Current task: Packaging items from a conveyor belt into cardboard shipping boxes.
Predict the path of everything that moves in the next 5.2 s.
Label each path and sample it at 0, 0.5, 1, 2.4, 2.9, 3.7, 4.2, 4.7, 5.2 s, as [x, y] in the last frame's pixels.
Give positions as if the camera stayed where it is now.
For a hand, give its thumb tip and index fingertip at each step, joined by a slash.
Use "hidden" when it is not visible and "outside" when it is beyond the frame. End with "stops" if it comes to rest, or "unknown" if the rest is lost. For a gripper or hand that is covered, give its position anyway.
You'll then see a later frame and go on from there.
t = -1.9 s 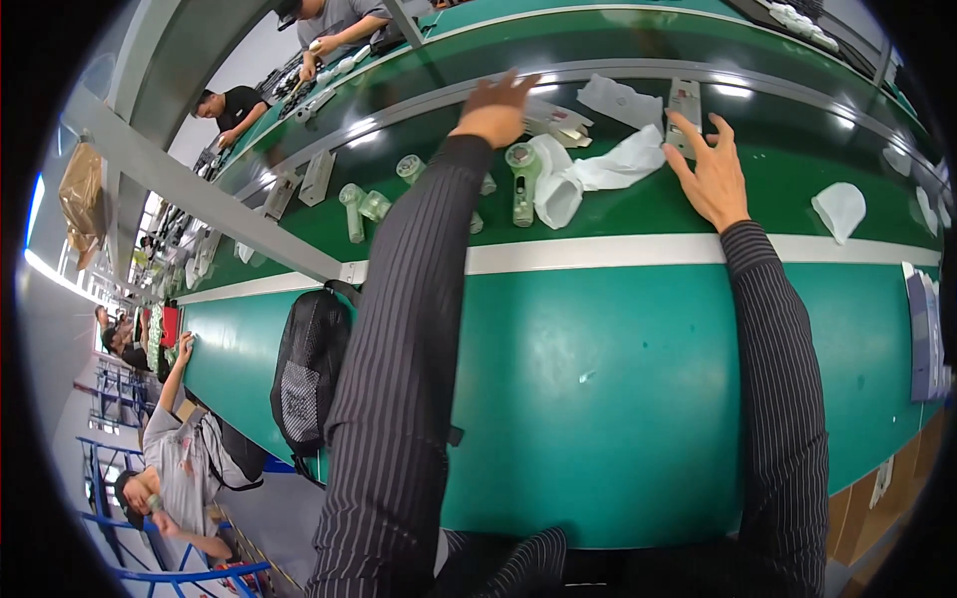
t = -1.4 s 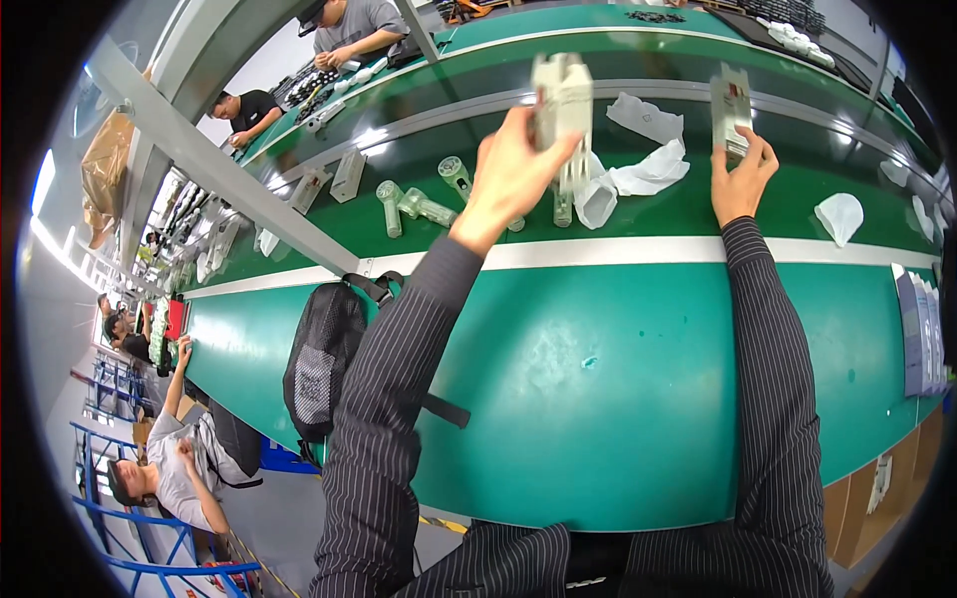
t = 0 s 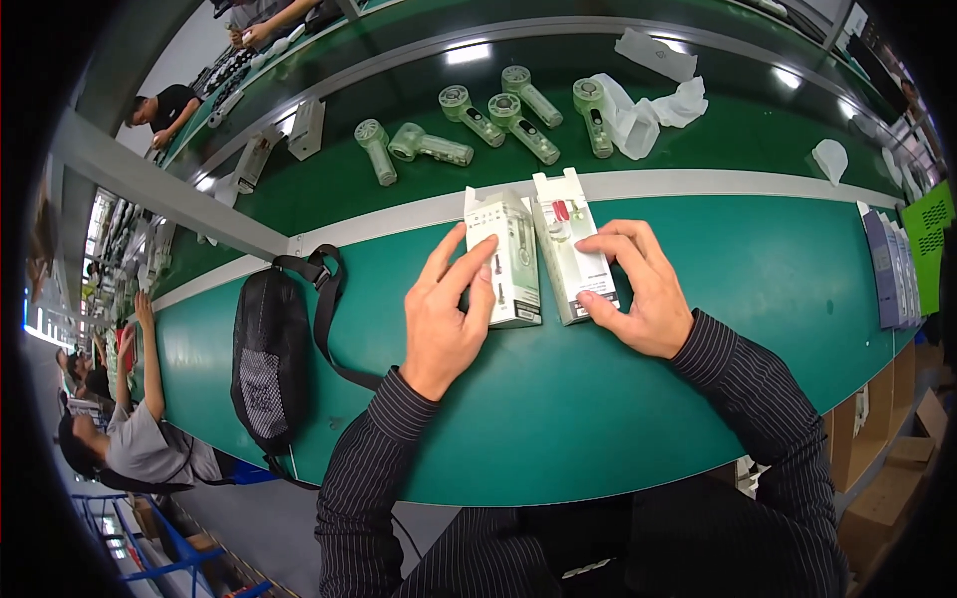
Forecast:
small white product box: [504, 260] [485, 257] [448, 267] [361, 266] [337, 249] [351, 239] [343, 241] [347, 239] [338, 233]
small white product box with red picture: [574, 248] [530, 249] [492, 251] [405, 247] [376, 246] [390, 229] [371, 226] [368, 231] [359, 240]
small white product box: [307, 129] [307, 129] [307, 129] [307, 129] [311, 146] [319, 175] [334, 185] [306, 254] [292, 249]
small white product box: [251, 160] [251, 160] [251, 160] [256, 153] [267, 157] [291, 167] [289, 181] [265, 249] [255, 231]
left hand: [490, 273]/[492, 244] [468, 283]/[449, 250] [459, 327]/[450, 270] [254, 160]/[252, 141] [374, 102]/[382, 89] [308, 194]/[300, 166] [331, 204]/[327, 168] [320, 293]/[309, 238] [287, 303]/[295, 258]
right hand: [587, 302]/[585, 247] [556, 294]/[555, 244] [513, 321]/[503, 260] [365, 337]/[337, 307] [339, 320]/[320, 300] [349, 308]/[331, 282] [348, 306]/[327, 279] [343, 311]/[317, 266] [310, 318]/[293, 246]

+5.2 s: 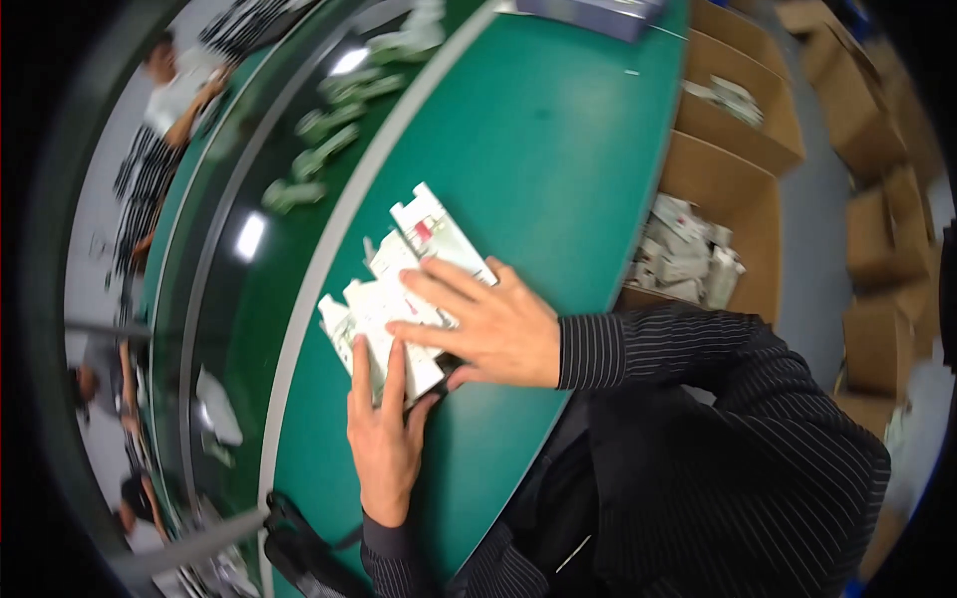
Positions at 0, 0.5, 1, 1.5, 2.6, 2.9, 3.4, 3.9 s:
small white product box: [410, 278] [418, 279] [484, 286] hidden hidden hidden hidden hidden
small white product box with red picture: [444, 245] [476, 265] [519, 291] hidden hidden hidden hidden hidden
small white product box: [389, 332] [377, 295] [445, 294] hidden hidden hidden hidden hidden
small white product box: [348, 341] [331, 274] [407, 282] hidden hidden hidden hidden hidden
large open cardboard shipping box: [703, 232] [703, 232] [703, 232] [424, 304] [422, 319] [387, 341] [372, 360] [364, 375]
left hand: [423, 399]/[397, 340] [375, 373]/[370, 328] [437, 335]/[441, 300] [408, 375]/[407, 354] [395, 360]/[390, 355] [386, 384]/[384, 372] [376, 406]/[374, 390] [367, 411]/[366, 393]
right hand: [457, 377]/[390, 324] [412, 389]/[367, 314] [485, 328]/[492, 281] [510, 322]/[531, 273] [480, 412]/[492, 400] [459, 353]/[473, 317] [465, 323]/[491, 303] [404, 330]/[410, 300]

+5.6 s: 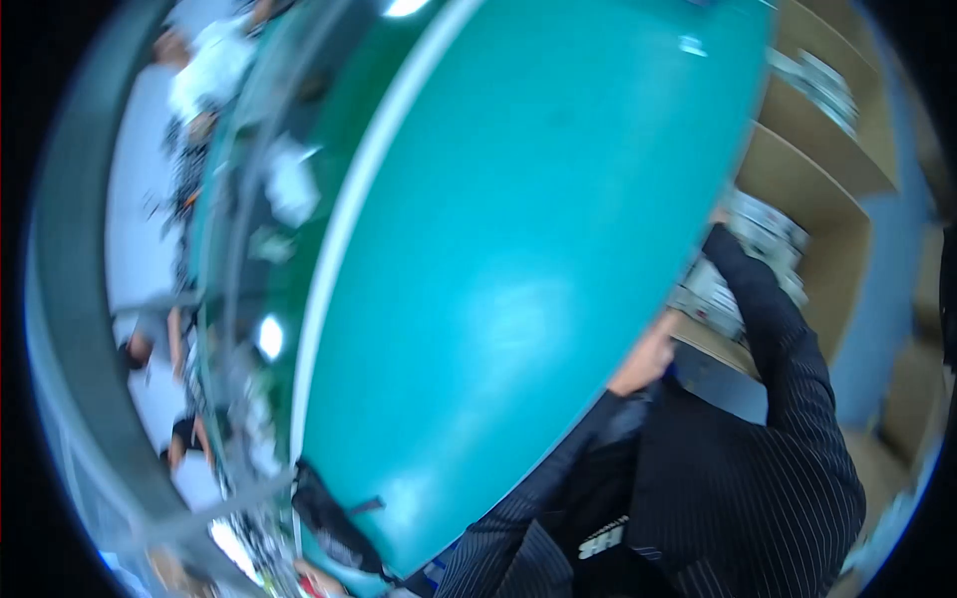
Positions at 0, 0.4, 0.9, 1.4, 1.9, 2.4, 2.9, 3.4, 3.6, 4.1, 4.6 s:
large open cardboard shipping box: [763, 254] [732, 291] [732, 291] [732, 291] [732, 291] [732, 291] [732, 291] [732, 291] [732, 291] hidden hidden
small white product box: hidden hidden hidden hidden hidden hidden hidden [235, 407] [235, 407] [228, 390] [232, 376]
small white product box with red picture: hidden hidden hidden hidden hidden hidden hidden [226, 344] [226, 344] [253, 284] [200, 228]
left hand: [667, 344]/[677, 313] [680, 371]/[673, 321] [387, 445]/[377, 427] [389, 437]/[381, 419] [385, 435]/[376, 420] [384, 432]/[375, 416] [393, 434]/[385, 421] [374, 403]/[367, 395] [347, 380]/[340, 375] [261, 358]/[244, 351] [260, 349]/[246, 340]
right hand: [655, 207]/[646, 178] [588, 271]/[573, 246] [611, 276]/[620, 243] [597, 309]/[594, 275] [707, 312]/[712, 283] [697, 307]/[702, 284] [705, 311]/[715, 292] [747, 187]/[736, 178] [479, 330]/[475, 328] [252, 285]/[233, 266] [216, 238]/[219, 234]

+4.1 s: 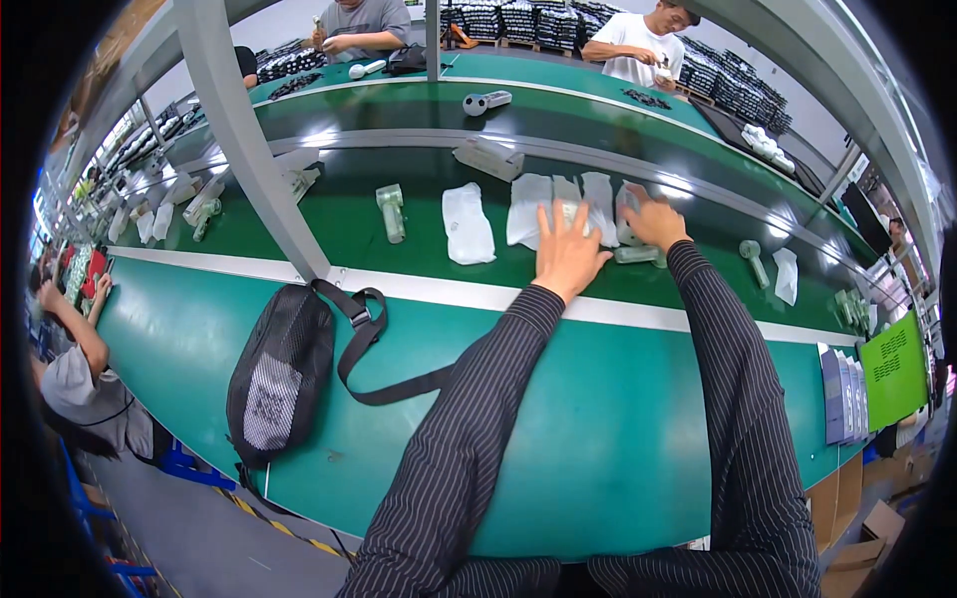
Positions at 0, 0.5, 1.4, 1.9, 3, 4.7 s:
small white product box: [567, 206] [592, 215] [626, 253] [649, 344] [632, 350] [561, 343]
small white product box with red picture: [630, 212] [647, 136] [721, 207] [697, 341] [686, 337] [643, 359]
small white product box with red picture: [489, 158] [489, 158] [693, 214] [684, 347] [663, 349] [590, 350]
left hand: [602, 246]/[601, 222] [608, 243]/[609, 223] [627, 286]/[633, 257] [639, 401]/[647, 344] [598, 392]/[615, 351] [509, 379]/[519, 348]
right hand: [625, 210]/[631, 183] [634, 152]/[633, 153] [699, 242]/[726, 199] [650, 377]/[683, 325] [632, 404]/[648, 328] [574, 415]/[585, 338]

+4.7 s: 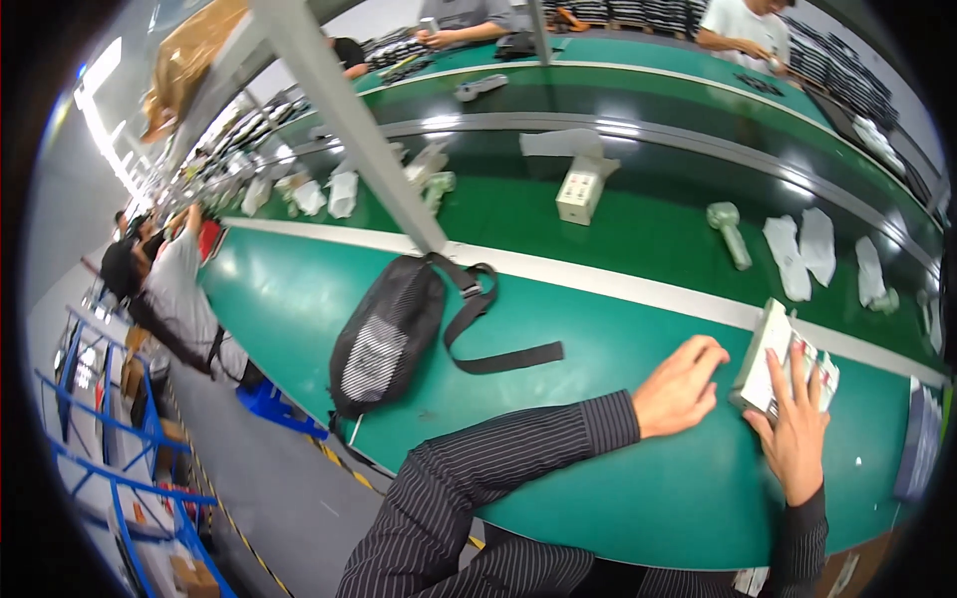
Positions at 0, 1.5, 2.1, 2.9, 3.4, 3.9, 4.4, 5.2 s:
small white product box: [764, 359] [738, 562] [737, 545] hidden hidden hidden hidden hidden
small white product box with red picture: [822, 381] outside hidden hidden hidden hidden hidden hidden
small white product box with red picture: [797, 371] [736, 580] hidden hidden hidden hidden hidden hidden
small white product box: [583, 190] [583, 190] [583, 190] [583, 190] [584, 221] [549, 261] [513, 296] [506, 299]
small white product box: [425, 164] [425, 164] [425, 164] [425, 164] [425, 164] [485, 184] [461, 190] [485, 177]
small white product box: [383, 179] [383, 179] [383, 179] [383, 179] [383, 179] [383, 179] [445, 174] [477, 211]
left hand: [710, 388]/[725, 359] [607, 330]/[615, 318] [578, 337]/[590, 327] [605, 367]/[613, 349] [500, 216]/[494, 197] [498, 198]/[482, 179] [447, 208]/[442, 185] [488, 185]/[479, 176]
right hand: [752, 428]/[777, 355] [707, 571]/[742, 562] [707, 549]/[745, 544] [637, 320]/[648, 273] [620, 252]/[633, 224] [570, 307]/[574, 265] [523, 339]/[521, 300] [431, 398]/[449, 396]

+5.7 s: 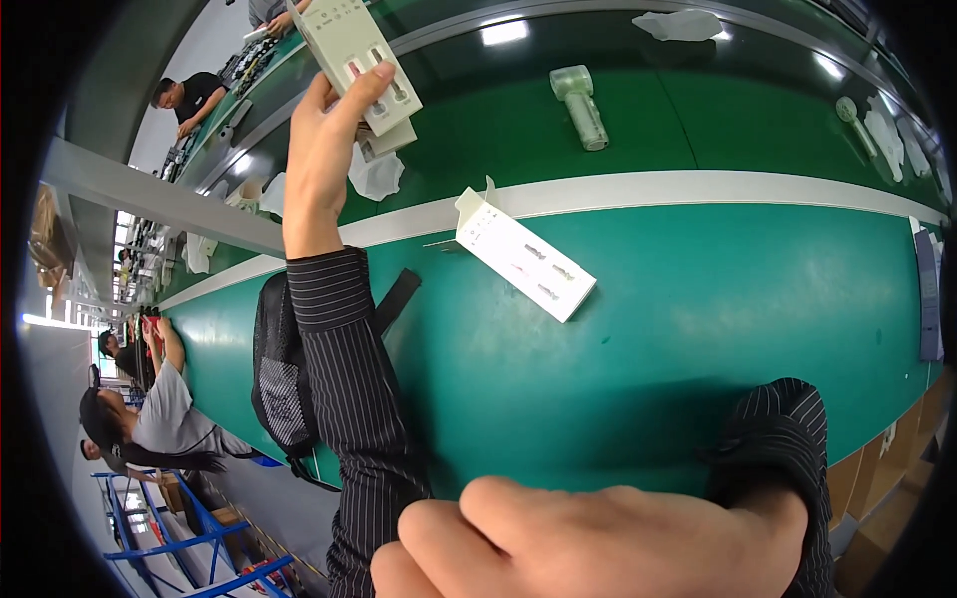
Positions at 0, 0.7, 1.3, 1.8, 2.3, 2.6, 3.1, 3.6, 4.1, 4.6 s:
small white product box: [525, 259] [525, 259] [525, 259] [525, 259] [525, 259] [518, 221] [661, 222] [678, 227] [648, 233] [635, 227]
small white product box: [362, 63] [368, 74] [363, 74] [322, 62] [253, 95] [221, 104] [502, 231] [609, 257] [643, 252] [638, 251]
small white product box: [386, 135] [376, 144] [366, 157] [361, 139] [305, 160] [192, 133] [334, 282] [542, 308] [570, 258] [569, 264]
left hand: [385, 66]/[375, 68] [403, 64]/[385, 56] [422, 80]/[383, 60] [337, 56]/[334, 48] [277, 87]/[277, 85] [275, 91]/[271, 73] [575, 259]/[515, 141] [526, 237]/[527, 185] [478, 204]/[494, 210] [473, 192]/[483, 191]
right hand: outside [426, 578]/[447, 592] outside outside [435, 409]/[433, 376] [543, 280]/[505, 249] [632, 280]/[639, 214] [524, 338]/[537, 242] [512, 301]/[525, 227] [512, 304]/[528, 226]

